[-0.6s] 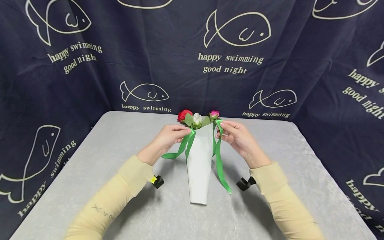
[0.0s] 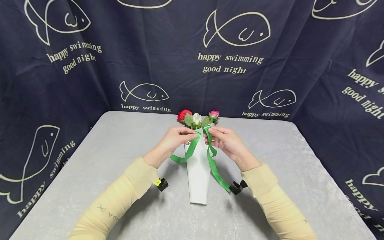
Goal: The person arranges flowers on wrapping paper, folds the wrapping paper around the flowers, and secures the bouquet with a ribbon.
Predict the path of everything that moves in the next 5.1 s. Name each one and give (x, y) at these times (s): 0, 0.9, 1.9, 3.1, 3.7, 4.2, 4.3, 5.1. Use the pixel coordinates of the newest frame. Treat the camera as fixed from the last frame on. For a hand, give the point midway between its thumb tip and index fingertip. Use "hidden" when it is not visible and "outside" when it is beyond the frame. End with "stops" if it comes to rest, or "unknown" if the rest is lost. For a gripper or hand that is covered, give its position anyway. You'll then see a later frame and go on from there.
green satin ribbon: (209, 143) (202, 143) (202, 143) (202, 146) (201, 149) (201, 150) (201, 150) (198, 150)
left hand: (200, 135) (203, 137) (203, 133) (199, 136) (198, 137) (200, 144) (201, 144) (186, 140)
right hand: (211, 132) (207, 135) (206, 134) (208, 137) (207, 138) (206, 138) (206, 139) (216, 145)

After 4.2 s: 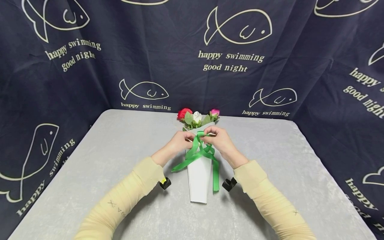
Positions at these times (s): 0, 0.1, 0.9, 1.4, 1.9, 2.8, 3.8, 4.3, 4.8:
green satin ribbon: (201, 149) (201, 149) (198, 149) (200, 152) (197, 154) (199, 157) stops
left hand: (200, 143) (201, 143) (186, 139) (176, 143) (163, 149) (149, 155) (142, 159) (143, 158) (157, 154)
right hand: (206, 137) (206, 138) (217, 144) (228, 151) (237, 156) (249, 161) (261, 164) (261, 164) (245, 153)

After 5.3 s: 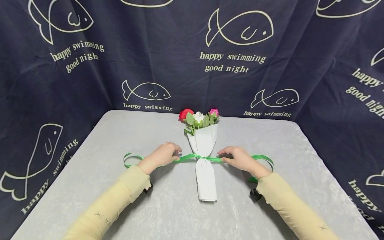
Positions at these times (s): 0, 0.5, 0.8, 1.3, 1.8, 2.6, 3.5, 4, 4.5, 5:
green satin ribbon: (201, 157) (201, 158) (202, 158) (202, 157) (202, 158) (204, 153) (204, 151) (203, 152) (203, 150) (202, 143)
left hand: (184, 156) (182, 162) (180, 161) (180, 158) (190, 146) (202, 139) (206, 135) (203, 134) (203, 136) (205, 138)
right hand: (223, 157) (223, 164) (226, 163) (233, 159) (230, 145) (222, 131) (217, 131) (217, 130) (217, 121) (205, 105)

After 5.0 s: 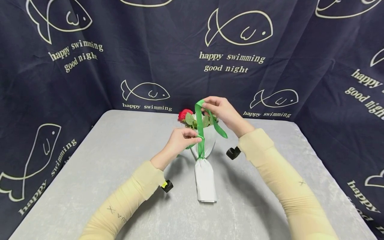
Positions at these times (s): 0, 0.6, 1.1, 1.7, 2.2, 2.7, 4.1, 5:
green satin ribbon: (201, 143) (199, 149) (200, 150) (201, 150) (199, 149) (199, 149) (201, 150) (198, 154)
left hand: (204, 139) (204, 139) (204, 137) (206, 137) (193, 136) (192, 148) (211, 167) (204, 136)
right hand: (204, 105) (192, 123) (207, 128) (209, 137) stops

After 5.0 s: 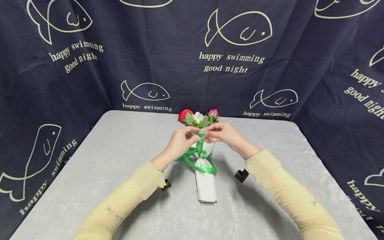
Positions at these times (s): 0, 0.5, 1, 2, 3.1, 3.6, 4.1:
left hand: (204, 136) (202, 138) (200, 138) (200, 139) (201, 141) stops
right hand: (208, 134) (206, 157) (217, 169) (234, 153) (206, 152) (207, 150) (208, 154)

